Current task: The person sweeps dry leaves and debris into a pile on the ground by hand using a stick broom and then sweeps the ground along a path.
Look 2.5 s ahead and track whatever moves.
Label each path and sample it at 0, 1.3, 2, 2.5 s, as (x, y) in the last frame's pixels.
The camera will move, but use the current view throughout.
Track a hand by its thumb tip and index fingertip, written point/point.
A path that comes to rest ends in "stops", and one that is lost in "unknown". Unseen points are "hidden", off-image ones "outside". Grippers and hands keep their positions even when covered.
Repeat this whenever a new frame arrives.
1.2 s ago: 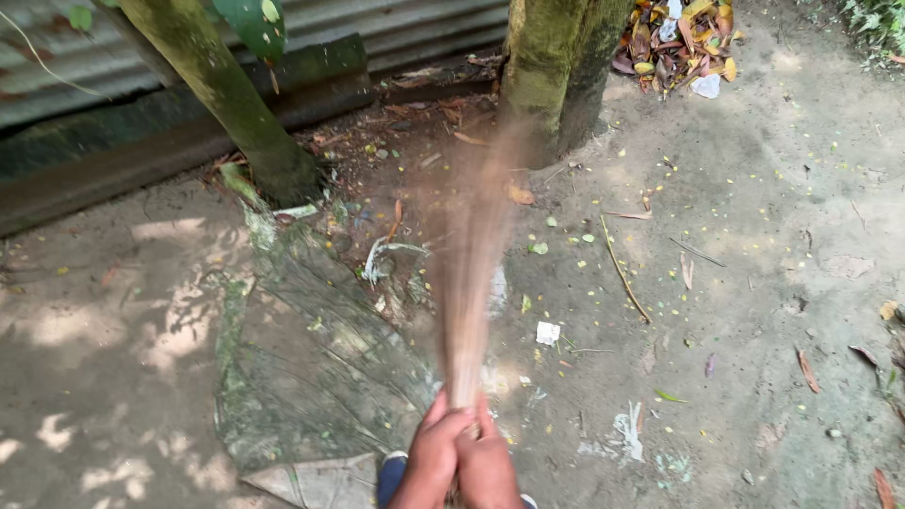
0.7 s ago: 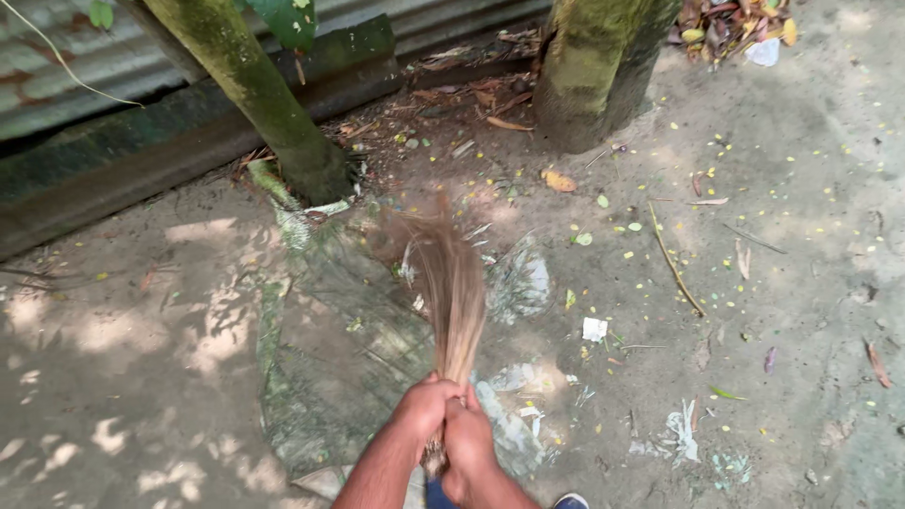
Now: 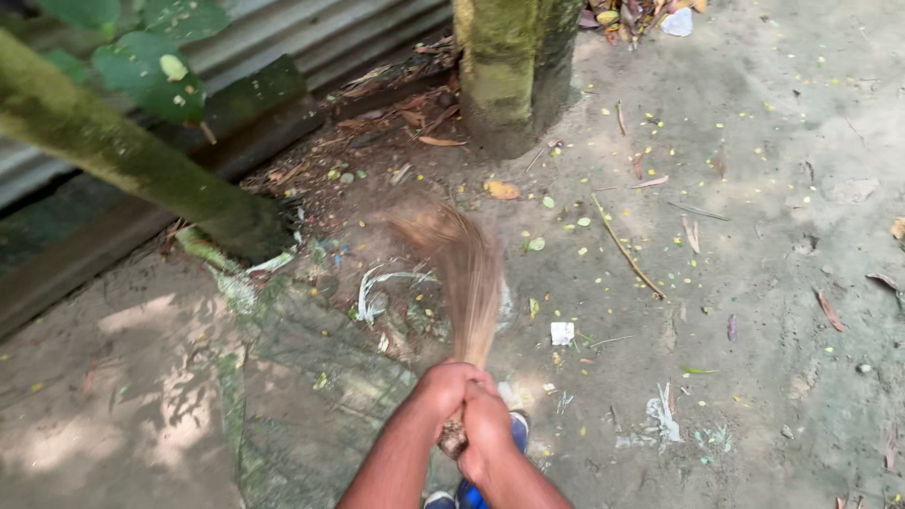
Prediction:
stick broom: (471, 304) (632, 293) (587, 204) (674, 350)
left hand: (477, 368)/(481, 366) (597, 399)/(589, 374) (556, 264)/(555, 262) (608, 357)/(612, 365)
right hand: (459, 383)/(457, 360) (582, 422)/(600, 400) (546, 272)/(559, 264) (594, 350)/(615, 363)

